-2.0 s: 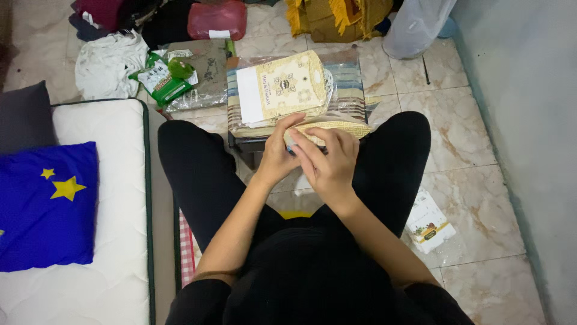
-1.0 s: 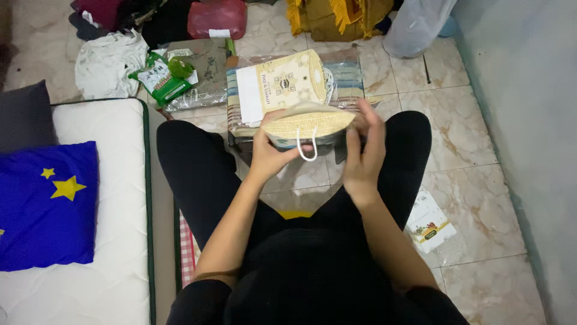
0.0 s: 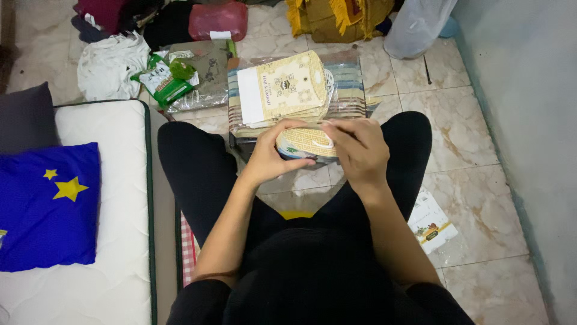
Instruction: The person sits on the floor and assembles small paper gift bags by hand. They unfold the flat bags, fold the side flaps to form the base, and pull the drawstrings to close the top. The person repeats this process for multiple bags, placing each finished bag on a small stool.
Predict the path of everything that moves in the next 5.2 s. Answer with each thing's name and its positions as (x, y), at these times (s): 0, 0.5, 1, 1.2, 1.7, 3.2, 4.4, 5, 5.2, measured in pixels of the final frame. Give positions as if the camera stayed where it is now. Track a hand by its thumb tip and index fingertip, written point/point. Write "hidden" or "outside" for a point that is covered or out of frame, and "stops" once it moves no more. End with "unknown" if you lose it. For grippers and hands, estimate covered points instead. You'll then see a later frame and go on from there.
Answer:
cream gift bag with clock tower picture: (311, 144) (313, 155) (312, 169) (312, 170) (324, 162) (302, 149) (303, 133) stops
left hand: (312, 164)/(305, 127) (308, 174)/(310, 135) (300, 185)/(307, 146) (299, 187)/(309, 146) (313, 185)/(314, 132) (293, 141)/(284, 118) (283, 124)/(273, 115) (275, 128)/(284, 121) (299, 130)/(288, 120)
right hand: (329, 131)/(325, 123) (332, 141)/(332, 130) (334, 150)/(326, 160) (334, 159)/(324, 162) (351, 125)/(346, 114) (312, 148)/(319, 103) (327, 140)/(343, 113) (331, 124)/(329, 115) (331, 123)/(330, 114)

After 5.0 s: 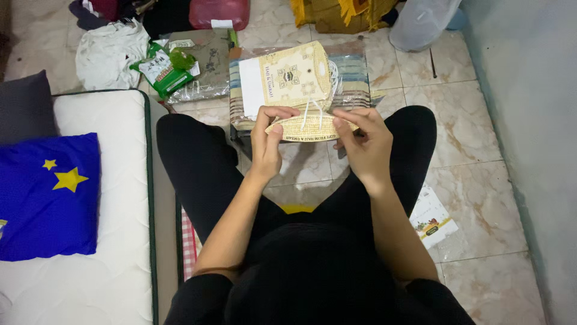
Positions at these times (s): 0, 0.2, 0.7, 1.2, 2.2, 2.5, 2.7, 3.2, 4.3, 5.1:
cream gift bag with clock tower picture: (309, 127) (309, 125) (309, 121) (310, 121) (356, 94) (411, 76) (383, 100) (349, 122) (354, 111) hidden
left hand: (278, 123)/(288, 116) (303, 125)/(292, 115) (303, 123)/(295, 112) (309, 138)/(298, 121) (358, 102)/(346, 80) (365, 86)/(360, 77) (361, 109)/(367, 103) (356, 118)/(361, 116) (353, 117)/(356, 116) (315, 123)/(316, 119)
right hand: (337, 120)/(335, 110) (336, 119)/(336, 109) (340, 120)/(338, 109) (331, 116)/(334, 105) (362, 112)/(370, 82) (423, 88)/(434, 65) (396, 103)/(400, 94) (364, 121)/(363, 116) (366, 112)/(372, 93) (348, 93)/(346, 88)

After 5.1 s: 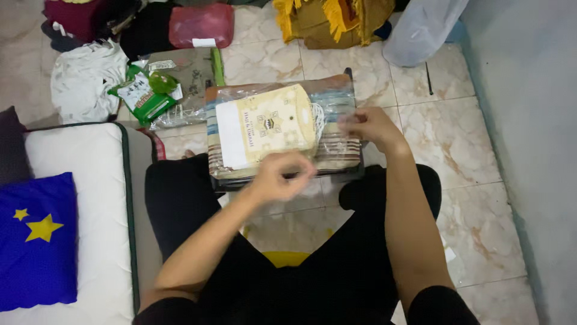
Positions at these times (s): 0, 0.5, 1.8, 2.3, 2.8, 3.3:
cream patterned gift bag with white cord: (267, 125) (274, 133) (385, 178) (335, 272) (336, 254) (348, 229)
left hand: (308, 174)/(308, 170) (290, 167)/(277, 123) (351, 210)/(302, 149) (353, 256)/(278, 206) (338, 282)/(291, 172) (337, 280)/(320, 176)
right hand: (344, 127)/(343, 121) (314, 125)/(321, 126) (428, 176)/(432, 178) (360, 270)/(372, 265) (332, 282)/(376, 191) (332, 260)/(362, 177)

